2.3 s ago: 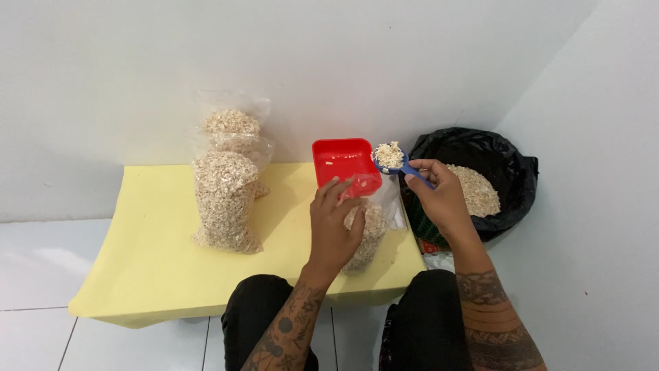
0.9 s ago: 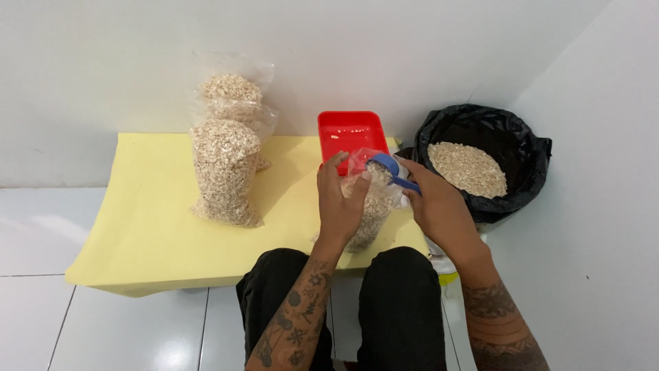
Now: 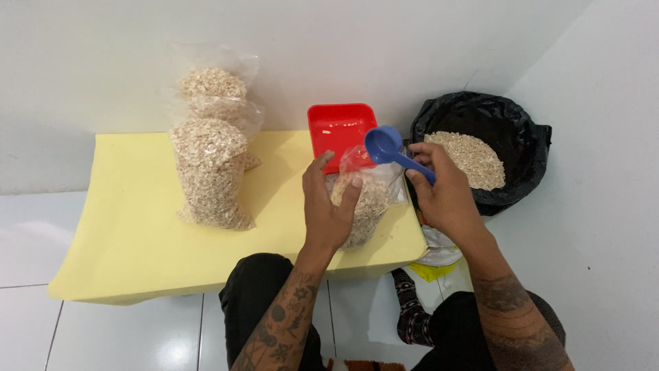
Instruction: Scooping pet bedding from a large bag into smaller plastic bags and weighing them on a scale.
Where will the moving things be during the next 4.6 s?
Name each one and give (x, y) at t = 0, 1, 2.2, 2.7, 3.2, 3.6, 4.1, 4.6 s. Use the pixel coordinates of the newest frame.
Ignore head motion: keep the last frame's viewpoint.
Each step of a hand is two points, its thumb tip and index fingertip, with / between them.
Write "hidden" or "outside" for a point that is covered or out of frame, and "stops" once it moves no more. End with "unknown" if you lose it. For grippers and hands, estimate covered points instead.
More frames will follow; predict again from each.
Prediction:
blue plastic scoop: (388, 148) (449, 164) (469, 169) stops
clear plastic bag of bedding: (364, 203) (351, 205) (351, 205) (351, 205) (351, 205) (355, 211) (358, 214) (355, 217)
left hand: (359, 182)/(334, 156) (414, 246)/(421, 223) (363, 232)/(361, 215) (384, 227)/(386, 207) (316, 197)/(308, 183) (351, 206)/(340, 190) (352, 191)/(348, 191) (342, 188)/(342, 182)
right hand: (412, 171)/(413, 148) (444, 182)/(444, 175) (467, 144)/(462, 134) (452, 149)/(448, 144) (415, 199)/(407, 195) (389, 214)/(387, 201) (398, 186)/(394, 184) (397, 181)/(393, 185)

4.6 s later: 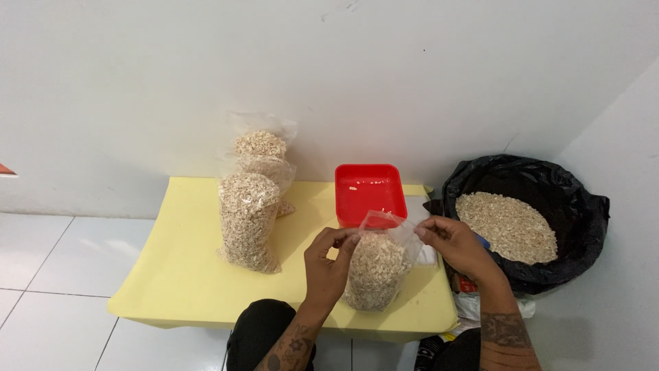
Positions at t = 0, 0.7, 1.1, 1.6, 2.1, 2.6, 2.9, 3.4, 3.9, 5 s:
clear plastic bag of bedding: (376, 266) (368, 268) (373, 266) (366, 263) (362, 256) (365, 257) (369, 261) stops
left hand: (359, 239)/(360, 233) (348, 232)/(331, 227) (354, 237)/(354, 231) (340, 226)/(341, 227) (340, 224)/(332, 228) (352, 237)/(332, 218) (354, 239)/(358, 237) (338, 225)/(352, 233) (341, 224)/(349, 235) (352, 250)/(351, 250)
right hand: (420, 234)/(416, 237) (416, 235)/(416, 235) (420, 231)/(418, 220) (425, 222)/(419, 222) (414, 232)/(414, 219) (410, 237)/(408, 224) (412, 235)/(407, 235) (426, 216)/(415, 228) (422, 218)/(416, 229) (406, 247)/(407, 243)

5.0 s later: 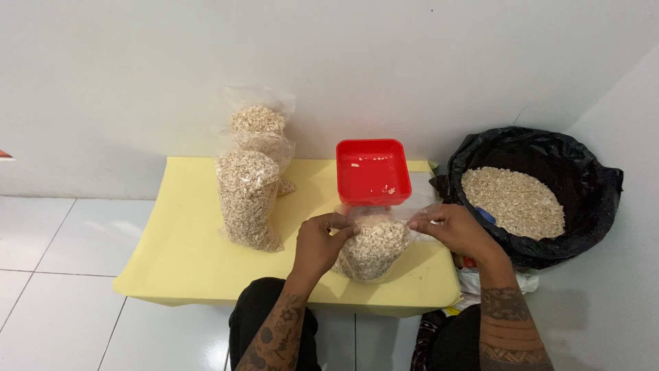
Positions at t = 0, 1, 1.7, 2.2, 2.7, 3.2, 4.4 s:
clear plastic bag of bedding: (374, 245) (381, 256) (381, 260) (380, 259) (389, 253) (381, 264) (377, 268)
left hand: (355, 231)/(353, 231) (363, 232)/(362, 239) (360, 240)/(361, 258) (354, 241)/(335, 228) (398, 280)/(396, 239) (383, 255)/(389, 241) (379, 246)/(369, 233)
right hand: (411, 227)/(412, 223) (413, 227)/(409, 237) (398, 234)/(399, 246) (399, 238)/(402, 255) (419, 222)/(436, 206) (392, 239)/(380, 230) (387, 240)/(375, 230)

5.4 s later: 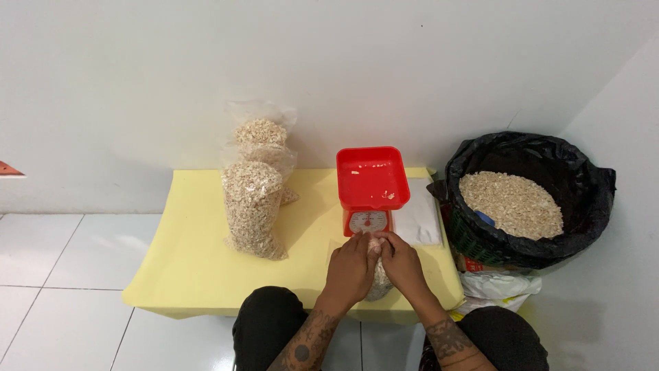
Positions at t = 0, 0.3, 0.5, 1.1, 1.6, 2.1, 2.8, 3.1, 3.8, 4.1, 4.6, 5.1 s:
clear plastic bag of bedding: (378, 270) (380, 269) (382, 266) (375, 267) (383, 258) (378, 255) (378, 263) (380, 263) (383, 267) (383, 267) (378, 259) (377, 248)
left hand: (378, 248)/(369, 236) (377, 252)/(366, 235) (375, 251)/(360, 233) (357, 241)/(323, 227) (367, 263)/(357, 243) (350, 238)/(349, 238) (360, 230)/(332, 209) (362, 231)/(362, 227) (365, 252)/(369, 251) (363, 253)/(367, 251) (373, 264)/(376, 264) (397, 274)/(339, 230)
right hand: (385, 243)/(375, 236) (388, 244)/(387, 230) (401, 233)/(415, 222) (400, 248)/(417, 232) (414, 230)/(429, 207) (409, 228)/(413, 220) (412, 216)/(409, 215) (403, 224)/(400, 219) (403, 229)/(405, 231) (446, 211)/(397, 216) (395, 201)/(393, 197) (442, 174)/(440, 161)

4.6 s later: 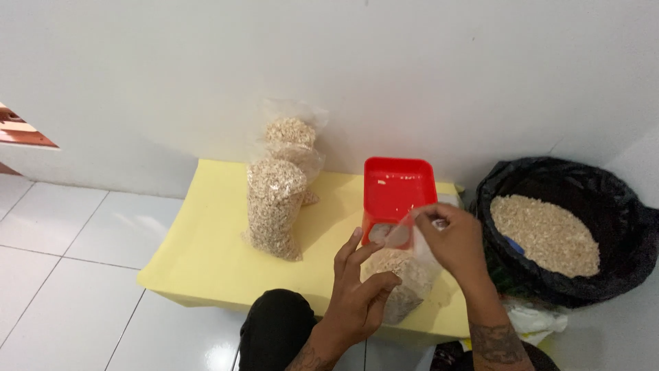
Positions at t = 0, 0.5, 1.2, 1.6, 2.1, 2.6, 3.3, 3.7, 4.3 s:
blue plastic scoop: (514, 246) (514, 246) (514, 246) (514, 246) (514, 246) (514, 246) (514, 246) (514, 246) (496, 260)
clear plastic bag of bedding: (397, 278) (395, 264) (396, 266) (394, 270) (386, 258) stops
black-lined bucket of bedding: (562, 231) (562, 231) (562, 231) (562, 231) (562, 231) (562, 231) (562, 231) (555, 235) (547, 244)
left hand: (393, 284)/(397, 285) (414, 295)/(356, 242) (402, 288)/(375, 250) (401, 285)/(373, 254) (402, 273)/(356, 240) (390, 275)/(339, 243) (464, 297)/(465, 296) (475, 255)/(469, 262) (461, 271)/(461, 280)
right hand: (420, 219)/(419, 214) (476, 196)/(472, 181) (435, 313)/(431, 277) (414, 302)/(418, 282) (411, 280)/(423, 251) (466, 274)/(458, 275) (541, 264)/(533, 257) (519, 282)/(516, 279) (473, 285)/(471, 274)

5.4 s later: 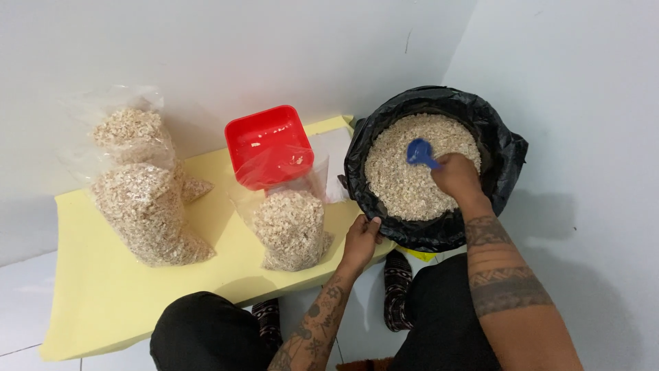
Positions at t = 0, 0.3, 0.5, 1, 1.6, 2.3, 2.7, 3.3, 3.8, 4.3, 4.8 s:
blue plastic scoop: (421, 155) (408, 137) (396, 142) (390, 169) (410, 150) (434, 125) (429, 133) (417, 136) (406, 135) (342, 120) (281, 174)
clear plastic bag of bedding: (288, 225) (288, 225) (288, 225) (288, 225) (288, 225) (288, 225) (288, 225) (288, 225) (288, 225) (303, 231) (306, 236)
black-lined bucket of bedding: (430, 169) (433, 166) (431, 164) (431, 166) (433, 166) (432, 148) (441, 137) (433, 137) stops
left hand: (376, 219)/(380, 227) (378, 219)/(380, 229) (379, 220)/(381, 230) (377, 219)/(380, 229) (380, 219)/(382, 228) (378, 192)/(378, 201) (397, 175)/(394, 181) (380, 310)/(389, 276) (322, 283)/(330, 265) (274, 228)/(263, 191) (269, 223)/(280, 211)
right hand: (433, 173)/(437, 165) (419, 157)/(413, 153) (414, 162)/(407, 157) (398, 177)/(403, 179) (430, 163)/(423, 164) (445, 147)/(448, 137) (445, 151)/(448, 141) (437, 155)/(436, 146) (427, 156)/(431, 146) (371, 141)/(373, 124) (324, 181)/(315, 164)

